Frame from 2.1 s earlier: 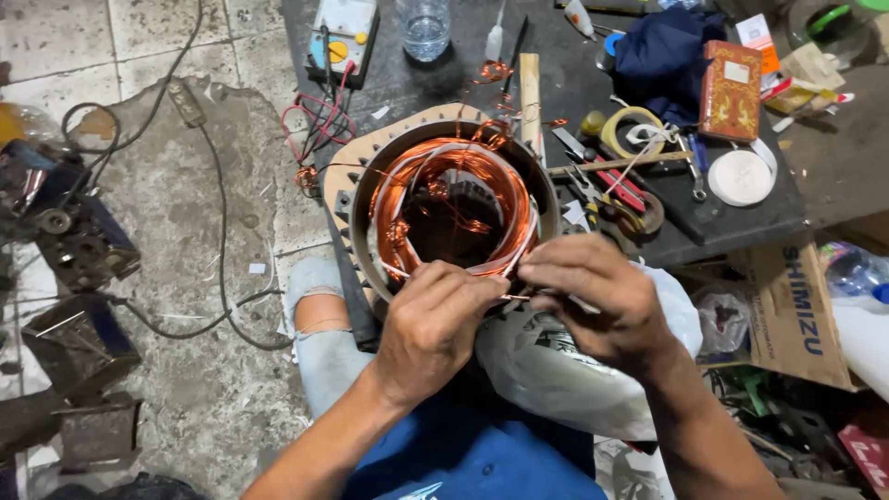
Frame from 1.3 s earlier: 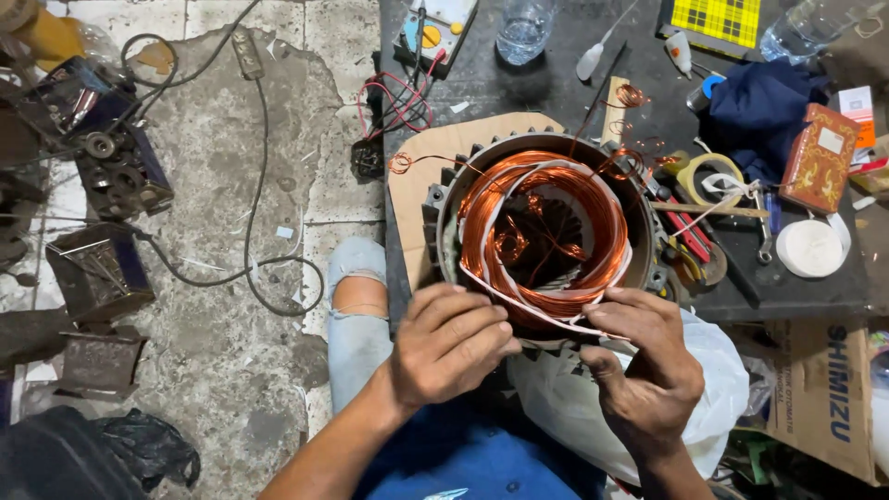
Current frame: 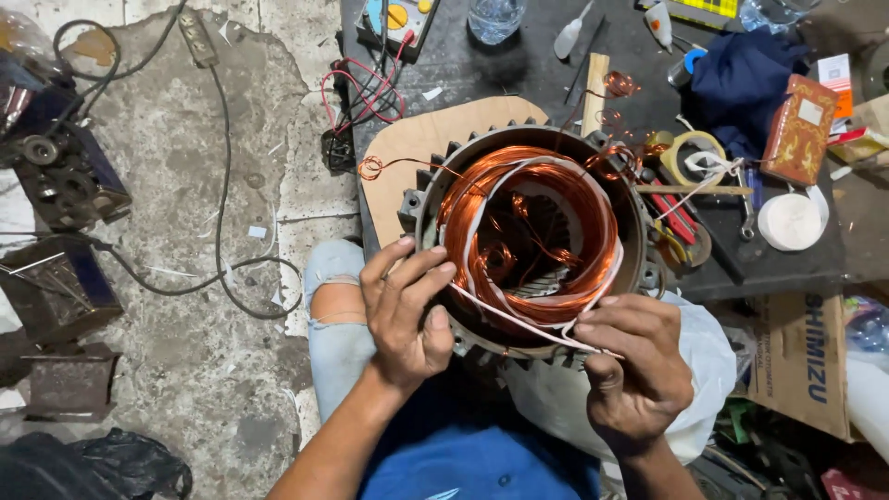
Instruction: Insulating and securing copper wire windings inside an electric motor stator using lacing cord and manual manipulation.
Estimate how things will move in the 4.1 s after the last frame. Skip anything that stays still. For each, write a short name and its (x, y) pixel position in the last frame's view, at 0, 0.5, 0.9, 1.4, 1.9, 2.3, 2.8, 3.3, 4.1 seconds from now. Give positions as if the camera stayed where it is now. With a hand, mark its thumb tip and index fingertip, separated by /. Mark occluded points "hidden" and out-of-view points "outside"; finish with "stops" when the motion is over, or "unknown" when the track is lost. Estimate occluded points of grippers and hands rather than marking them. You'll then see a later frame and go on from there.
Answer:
motor stator with copper windings: (531, 243) (536, 235) (537, 230) (537, 228) (544, 235) (531, 237) (510, 244) (503, 249) (533, 250)
left hand: (446, 305)/(454, 268) (576, 352)/(570, 312) (567, 329)/(594, 317) (562, 321)/(579, 317) (569, 333)/(591, 323) (515, 341)/(518, 331) (356, 195)/(348, 170) (425, 223)/(423, 197) (450, 220)/(453, 195)
right hand: (584, 357)/(577, 332) (608, 333)/(629, 315) (594, 336)/(632, 298) (594, 335)/(629, 298) (592, 326)/(605, 286) (581, 322)/(586, 291) (569, 319)/(570, 286) (569, 342)/(566, 295) (584, 354)/(574, 305)

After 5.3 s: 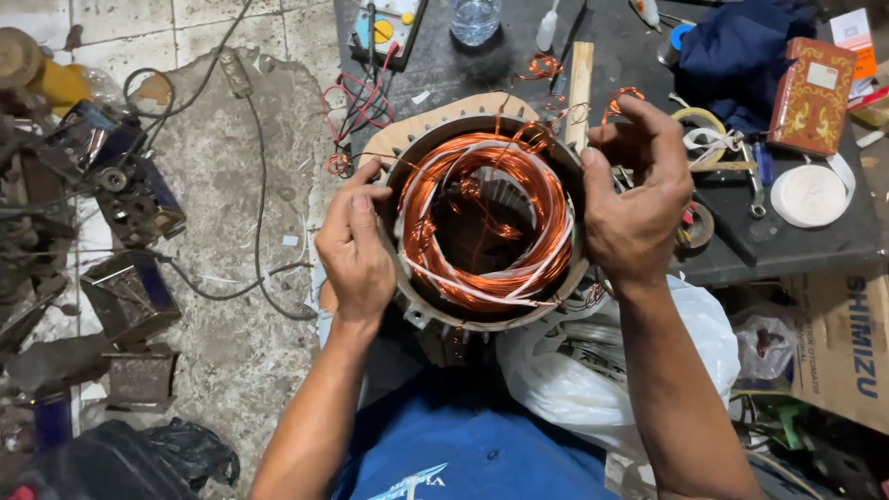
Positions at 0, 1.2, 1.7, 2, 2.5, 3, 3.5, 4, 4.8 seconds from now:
left hand: (364, 198)/(392, 196) (351, 199)/(382, 191) (352, 197)/(383, 189) (356, 196)/(386, 191) (371, 194)/(395, 183) (392, 201)/(407, 172) (439, 183)/(425, 161) (428, 175)/(429, 177) (404, 172)/(423, 197)
right hand: (590, 157)/(622, 102) (595, 145)/(642, 105) (567, 158)/(575, 137) (569, 154)/(559, 150) (575, 158)/(559, 155) (570, 157)/(551, 153) (573, 157)/(533, 148) (573, 155)/(532, 149) (623, 186)/(623, 150)

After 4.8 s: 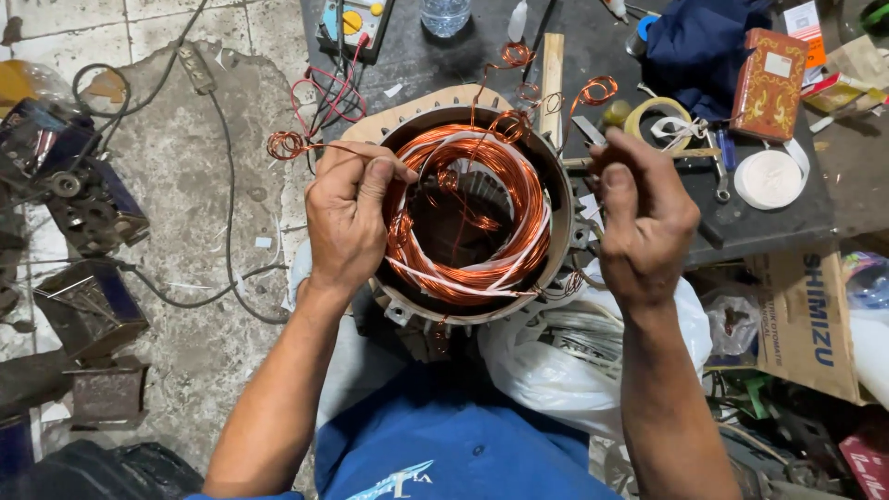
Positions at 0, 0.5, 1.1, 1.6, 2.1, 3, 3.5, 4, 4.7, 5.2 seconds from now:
left hand: (392, 157)/(411, 183) (390, 158)/(415, 182) (395, 161)/(415, 170) (388, 158)/(412, 174) (374, 169)/(398, 167) (376, 251)/(364, 205) (357, 150)/(352, 121) (402, 99)/(408, 73) (421, 298)/(415, 283) (400, 268)/(394, 281)
right hand: (612, 168)/(612, 132) (568, 315)/(559, 260) (590, 333)/(578, 300) (688, 382)/(674, 298) outside (580, 169)/(558, 137) (607, 264)/(593, 213) (568, 331)/(581, 278) (560, 318)/(586, 282) (557, 314)/(584, 282)

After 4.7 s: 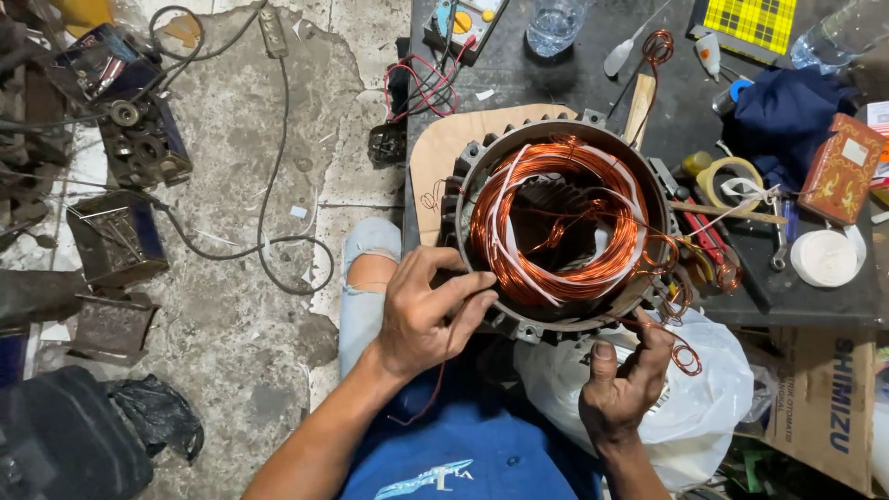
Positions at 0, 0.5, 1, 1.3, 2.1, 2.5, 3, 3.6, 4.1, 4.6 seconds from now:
motor stator with copper windings: (560, 228) (560, 228) (559, 228) (552, 221) (546, 225) (537, 231) (543, 225) (553, 228) stops
left hand: (490, 293)/(489, 277) (482, 259)/(474, 270) (436, 241)/(437, 254) (434, 235)/(449, 233) (453, 279)/(443, 215) (470, 258)/(469, 254) (478, 253)/(479, 248) (481, 266)/(478, 259) stops
right hand: (608, 341)/(639, 312) (602, 337)/(635, 312) (605, 336)/(638, 311) (532, 336)/(536, 322) (475, 235)/(469, 234) (461, 227)/(463, 231) (595, 390)/(607, 389) (580, 392)/(593, 394) (604, 391)/(623, 389) (639, 346)/(658, 348)

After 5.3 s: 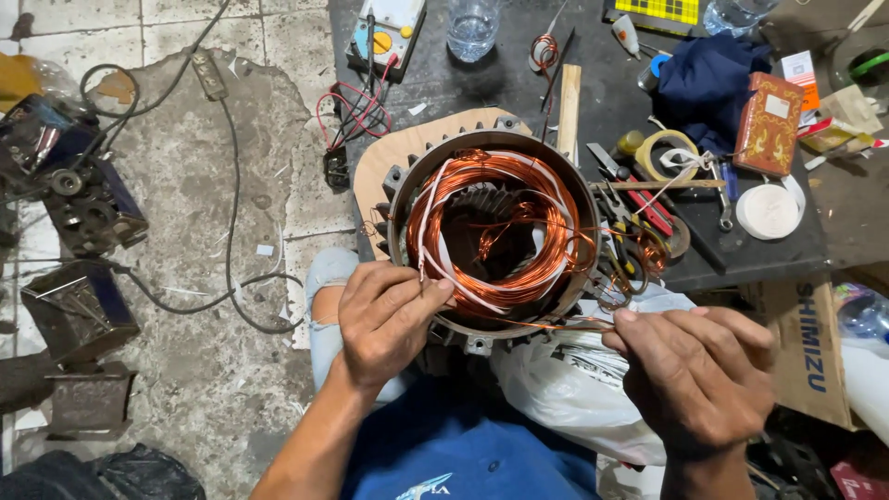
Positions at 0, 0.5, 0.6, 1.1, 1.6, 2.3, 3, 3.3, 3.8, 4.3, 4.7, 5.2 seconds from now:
left hand: (445, 285)/(451, 283) (446, 295)/(441, 278) (439, 296)/(436, 272) (429, 322)/(440, 268) (421, 310)/(442, 270) (391, 202)/(416, 192) (446, 262)/(447, 251) (452, 262)/(452, 243) (496, 240)/(519, 234) (503, 236)/(516, 191) (512, 244)/(529, 216) (524, 278)/(489, 252)
right hand: (607, 315)/(619, 314) (688, 258)/(655, 242) (666, 255)/(637, 244) (594, 242)/(576, 233) (603, 234)/(586, 184) (599, 331)/(593, 286) (521, 248)/(521, 231) (488, 246)/(487, 241) (545, 288)/(530, 271) (597, 273)/(617, 268) (627, 281)/(641, 285) (661, 311)/(660, 308)

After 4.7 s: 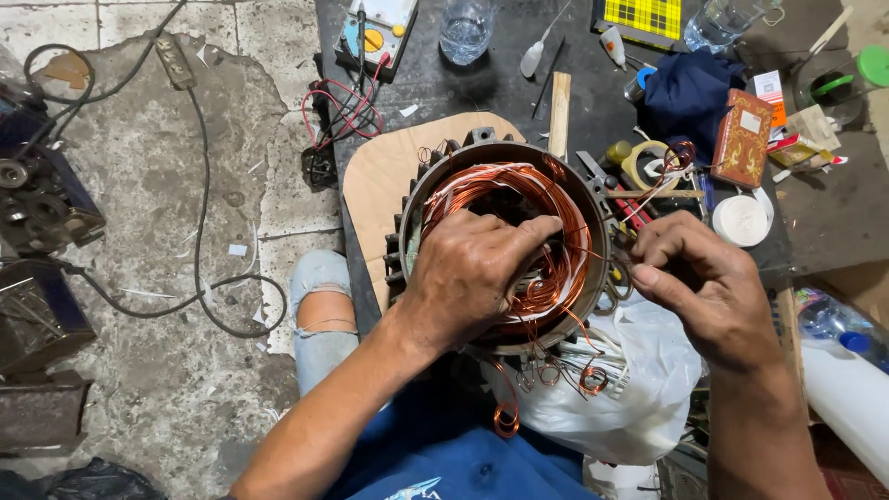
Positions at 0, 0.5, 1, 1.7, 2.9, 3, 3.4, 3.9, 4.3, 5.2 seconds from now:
motor stator with copper windings: (503, 247) (513, 245) (513, 253) (520, 245) (512, 232) (514, 235) (535, 234) (538, 229) (533, 243) (522, 251)
long thin wooden stick: (649, 194) (649, 194) (649, 194) (649, 194) (649, 194) (649, 194) (649, 194) (687, 192) (679, 149) outside
left hand: (537, 245)/(555, 218) (555, 280)/(522, 254) (570, 350)/(560, 285) (568, 321)/(557, 283) (600, 250)/(591, 249) (606, 248)/(588, 248) (595, 243)/(592, 234) (594, 249)/(592, 242) (592, 253)/(594, 244) (585, 245)/(590, 240)
right hand: (640, 281)/(654, 285) (674, 310)/(672, 307) (677, 275)/(667, 278) (804, 355)/(733, 333) unknown

